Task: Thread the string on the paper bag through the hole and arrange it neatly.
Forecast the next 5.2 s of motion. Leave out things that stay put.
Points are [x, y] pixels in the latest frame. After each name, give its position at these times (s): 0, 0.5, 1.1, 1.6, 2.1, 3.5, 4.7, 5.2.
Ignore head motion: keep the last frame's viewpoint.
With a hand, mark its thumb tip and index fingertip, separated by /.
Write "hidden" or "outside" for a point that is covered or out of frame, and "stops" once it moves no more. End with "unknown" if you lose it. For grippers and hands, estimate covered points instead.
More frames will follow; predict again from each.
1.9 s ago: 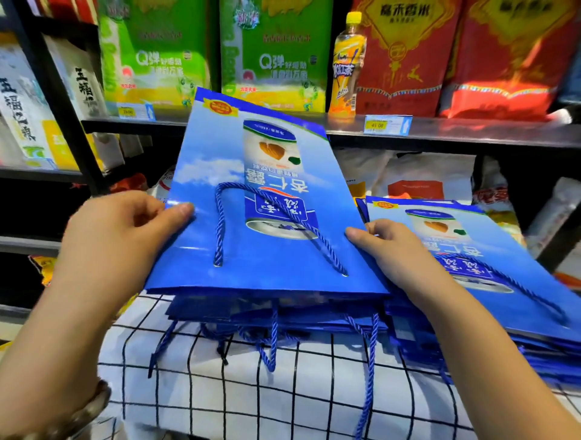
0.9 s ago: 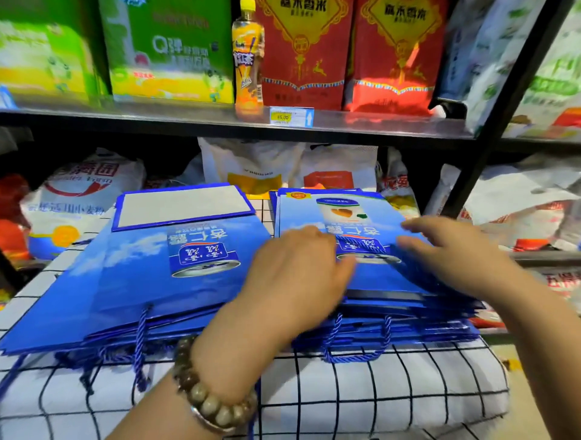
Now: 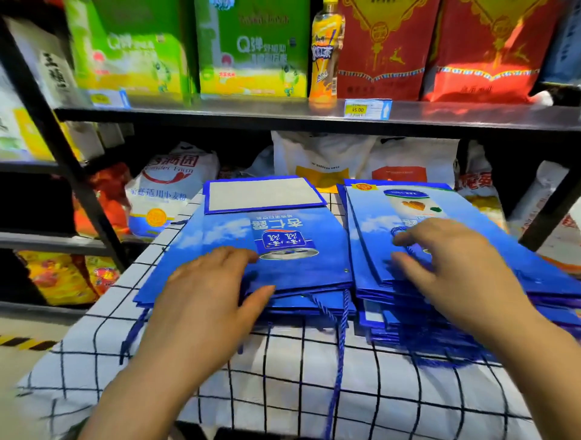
blue paper bag with rope handles: [268, 236] [268, 236] [249, 239] [258, 238] [265, 240] [236, 247] [238, 257] [301, 234]
left hand: [271, 277]/[262, 257] [212, 258]/[205, 276] [197, 319]/[217, 311] [262, 246]/[270, 272] [298, 219]/[306, 224] [283, 312]/[282, 314] [286, 351]/[275, 337] [278, 223]/[271, 239]
right hand: [377, 255]/[380, 248] [178, 359]/[208, 343] [186, 297]/[207, 321] [264, 331]/[258, 341] [329, 270]/[326, 257] [299, 296]/[284, 298] [275, 279]/[288, 297] [267, 289]/[288, 232]

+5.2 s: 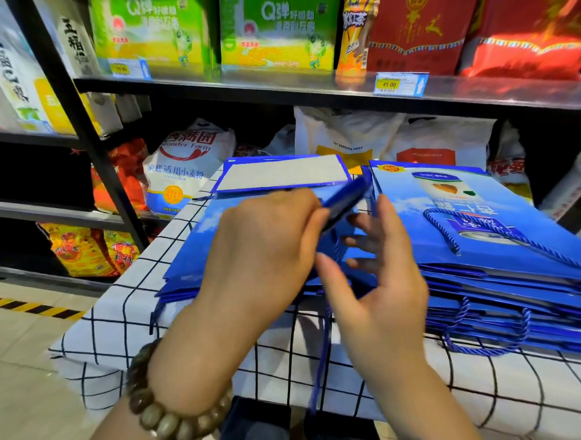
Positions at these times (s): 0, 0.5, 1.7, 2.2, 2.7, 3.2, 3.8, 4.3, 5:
blue paper bag with rope handles: [331, 213] [269, 123] [267, 224] [270, 222] [275, 217] [275, 211] [276, 209] [279, 211] [278, 222]
left hand: [321, 197]/[309, 214] [178, 170]/[184, 186] [330, 192]/[341, 222] [330, 187]/[334, 203] [328, 278]/[316, 274] [294, 266]/[305, 269] [335, 274]/[307, 279] [291, 299]/[296, 295] [300, 285]/[279, 296]
right hand: [308, 265]/[329, 207] [314, 252]/[306, 219] [348, 255]/[345, 271] [341, 247]/[344, 243] [335, 248]/[341, 254] [333, 259]/[327, 269] [328, 252]/[311, 256] [318, 266]/[309, 270] [312, 256]/[326, 289]

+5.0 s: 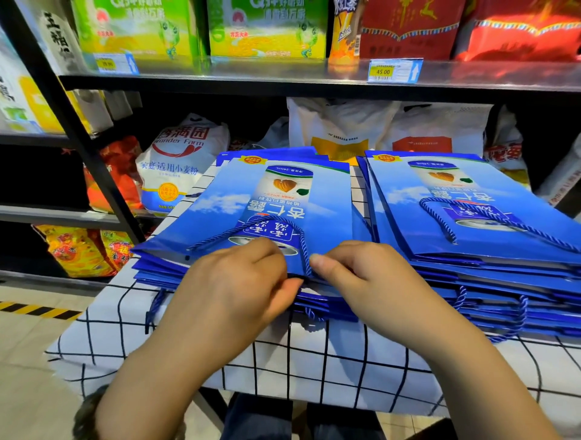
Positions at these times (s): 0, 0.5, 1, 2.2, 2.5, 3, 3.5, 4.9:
blue paper bag with rope handles: [268, 216] [263, 226] [271, 221] [503, 187] [482, 204] [445, 200] stops
left hand: [294, 280]/[273, 291] [296, 299]/[288, 306] [189, 223]/[175, 237] [413, 188]/[397, 178] [450, 192]/[436, 189] [463, 252]/[444, 242] [397, 262]/[397, 229] [294, 229]/[299, 232]
right hand: [306, 250]/[322, 282] [306, 234]/[319, 247] [324, 224]/[352, 238] outside [551, 187]/[559, 185] [476, 240]/[471, 224] [432, 219]/[435, 197] [298, 292]/[294, 290]

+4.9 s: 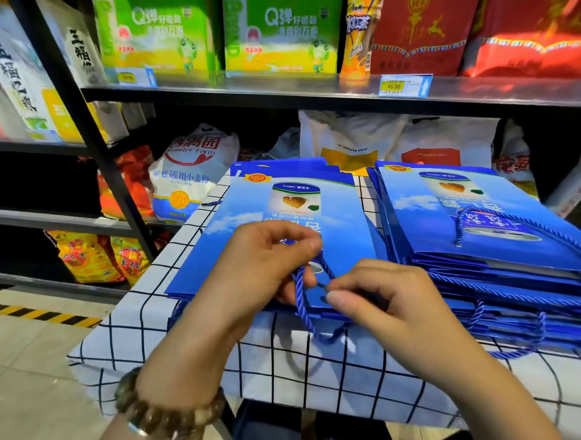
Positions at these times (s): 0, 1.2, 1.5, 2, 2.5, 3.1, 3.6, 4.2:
left hand: [317, 239]/[321, 242] [262, 223]/[256, 228] [245, 228]/[237, 231] [245, 231]/[234, 235] [228, 305]/[226, 266] [185, 275]/[192, 289] [238, 288]/[225, 299] [230, 287]/[210, 284]
right hand: [325, 300]/[318, 298] [246, 280]/[260, 287] [244, 269]/[246, 279] [233, 273]/[243, 283] [242, 251]/[252, 270] [232, 255]/[242, 271] [243, 264]/[233, 269] [253, 290]/[253, 291]

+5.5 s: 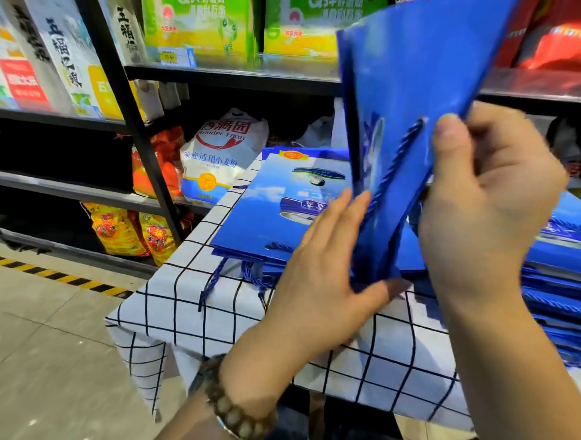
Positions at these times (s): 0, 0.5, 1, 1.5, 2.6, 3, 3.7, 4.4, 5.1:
blue paper bag with rope handles: [409, 127] [353, 214] [345, 216] [341, 218] [320, 206] [318, 205] [326, 207] [335, 218] [321, 200]
left hand: [391, 266]/[364, 183] [319, 283]/[327, 239] [296, 244]/[292, 239] [315, 163]/[318, 156] [274, 242]/[280, 235] [255, 240]/[269, 240] [276, 240]/[280, 233] [293, 224]/[296, 212] [263, 225]/[275, 207]
right hand: [452, 118]/[439, 116] [418, 241]/[423, 253] [343, 292]/[341, 325] [291, 336]/[294, 329] [292, 217]/[289, 208] [299, 233]/[276, 227] [308, 231]/[279, 216] [308, 273]/[302, 268] [358, 225]/[354, 223]

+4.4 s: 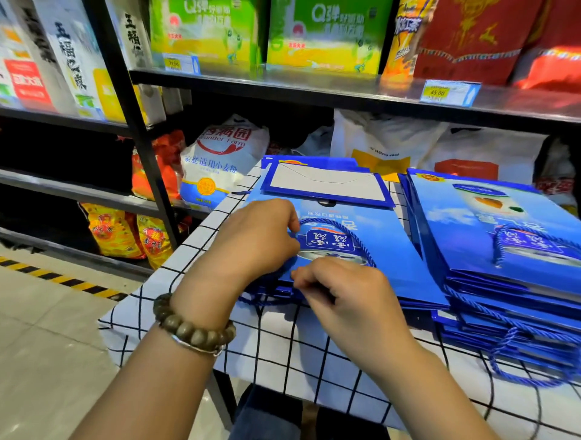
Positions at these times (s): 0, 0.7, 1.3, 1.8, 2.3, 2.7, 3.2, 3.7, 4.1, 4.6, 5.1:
blue paper bag with rope handles: [331, 227] [318, 209] [342, 107] [512, 140] [530, 247] [500, 249] [510, 235] stops
left hand: [290, 232]/[293, 220] [260, 231]/[273, 215] [238, 91]/[256, 86] [456, 56]/[442, 14] [463, 192]/[432, 177] [447, 211]/[417, 183] [426, 271]/[416, 224] [249, 284]/[257, 269] [268, 239]/[280, 244] [307, 245]/[316, 251] [365, 289]/[346, 280]
right hand: [303, 281]/[297, 276] [353, 236]/[350, 233] [402, 172]/[410, 156] outside [571, 229]/outside [497, 249]/[495, 224] [479, 213]/[467, 190] [321, 297]/[315, 287] [299, 299]/[303, 280] [320, 269]/[325, 275] [383, 230]/[367, 244]

